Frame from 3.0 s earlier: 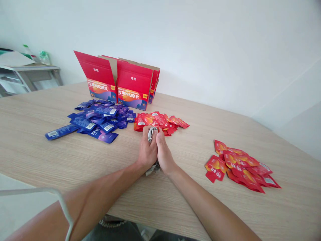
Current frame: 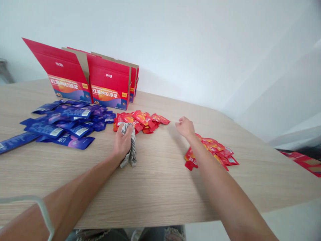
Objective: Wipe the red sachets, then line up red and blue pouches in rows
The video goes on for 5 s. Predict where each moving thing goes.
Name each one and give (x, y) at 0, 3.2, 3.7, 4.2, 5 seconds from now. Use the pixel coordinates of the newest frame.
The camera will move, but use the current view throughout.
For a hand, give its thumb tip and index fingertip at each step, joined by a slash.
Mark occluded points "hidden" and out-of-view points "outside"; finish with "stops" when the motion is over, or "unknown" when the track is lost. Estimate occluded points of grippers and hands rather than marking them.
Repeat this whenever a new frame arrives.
grey striped cloth: (130, 144) (120, 137) (126, 141) (130, 144) (135, 146)
red sachet: hidden (129, 141) (137, 115) hidden hidden
red sachet: (191, 159) (191, 159) (191, 159) (191, 159) (154, 145)
left hand: (133, 124)/(130, 132) (122, 122)/(121, 130) (123, 122)/(123, 128) (131, 124)/(129, 130) (135, 126)/(134, 133)
right hand: (175, 124)/(177, 122) (125, 148)/(124, 133) (140, 113)/(142, 112) (183, 141)/(192, 145) (178, 143)/(172, 136)

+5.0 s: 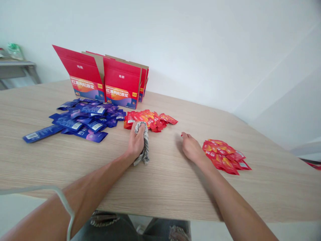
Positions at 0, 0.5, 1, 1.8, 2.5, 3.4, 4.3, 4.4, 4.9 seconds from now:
grey striped cloth: (143, 142) (142, 141) (140, 139) (137, 138) (139, 139) hidden (142, 140) (142, 141) (146, 143)
red sachet: (163, 139) (139, 129) (155, 128) (150, 132) (156, 130) (157, 117) (154, 121) stops
red sachet: hidden hidden hidden hidden hidden hidden (200, 149) (194, 147) (163, 130)
right hand: (185, 143)/(180, 135) (133, 131)/(136, 122) (156, 123)/(160, 112) (151, 129)/(155, 114) (157, 124)/(160, 116) (154, 111)/(157, 114) (198, 143)/(198, 142) (192, 142)/(192, 138) (161, 122)/(161, 117)

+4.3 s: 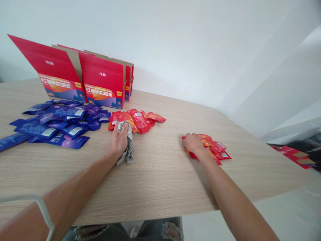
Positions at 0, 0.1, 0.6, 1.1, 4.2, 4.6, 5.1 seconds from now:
red sachet: (188, 145) (182, 144) (150, 130) (125, 133) (135, 124) (132, 131) (132, 128)
right hand: (185, 140)/(186, 138) (180, 139)/(180, 135) (147, 122)/(147, 116) (113, 141)/(119, 130) (135, 127)/(139, 112) (131, 129)/(133, 111) (130, 128)/(125, 124)

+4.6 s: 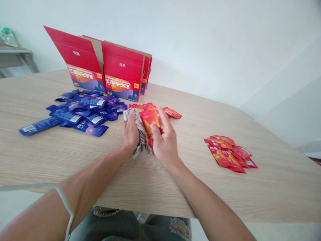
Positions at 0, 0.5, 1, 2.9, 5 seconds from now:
grey striped cloth: hidden (145, 137) (137, 130) (143, 135) (136, 129)
red sachet: (150, 125) (150, 121) (143, 131) (156, 137) hidden
red sachet: hidden hidden hidden (170, 122) (144, 120)
right hand: (151, 122)/(154, 103) (149, 121)/(143, 117) (132, 143)/(135, 136) (170, 118)/(166, 116) (135, 128)/(141, 111)

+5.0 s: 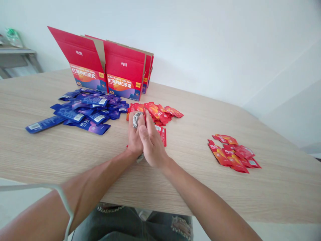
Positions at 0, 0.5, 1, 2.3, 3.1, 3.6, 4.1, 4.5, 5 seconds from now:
grey striped cloth: (137, 127) (141, 133) (131, 122) (142, 131) (137, 127) (131, 124) (134, 126) (137, 128) (130, 126)
red sachet: (145, 118) (141, 125) (138, 131) (154, 135) hidden hidden hidden hidden hidden
red sachet: (219, 154) (219, 154) (219, 154) (217, 153) (134, 109) (149, 120) (138, 118) (155, 117) (133, 120)
left hand: (145, 115)/(144, 121) (136, 107)/(140, 115) (127, 104)/(127, 113) (140, 106)/(138, 116) (143, 116)/(140, 117) (128, 102)/(128, 110) (141, 113)/(139, 119) (132, 102)/(134, 111) (129, 104)/(128, 113)

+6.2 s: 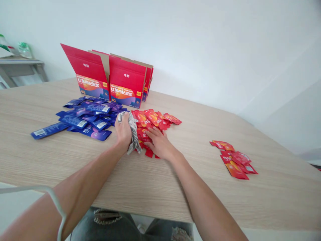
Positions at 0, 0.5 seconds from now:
grey striped cloth: (133, 133) (141, 135)
red sachet: (146, 135) (155, 135)
left hand: (126, 113)/(127, 118) (142, 116)/(141, 121)
right hand: (145, 140)/(143, 130) (178, 131)/(179, 120)

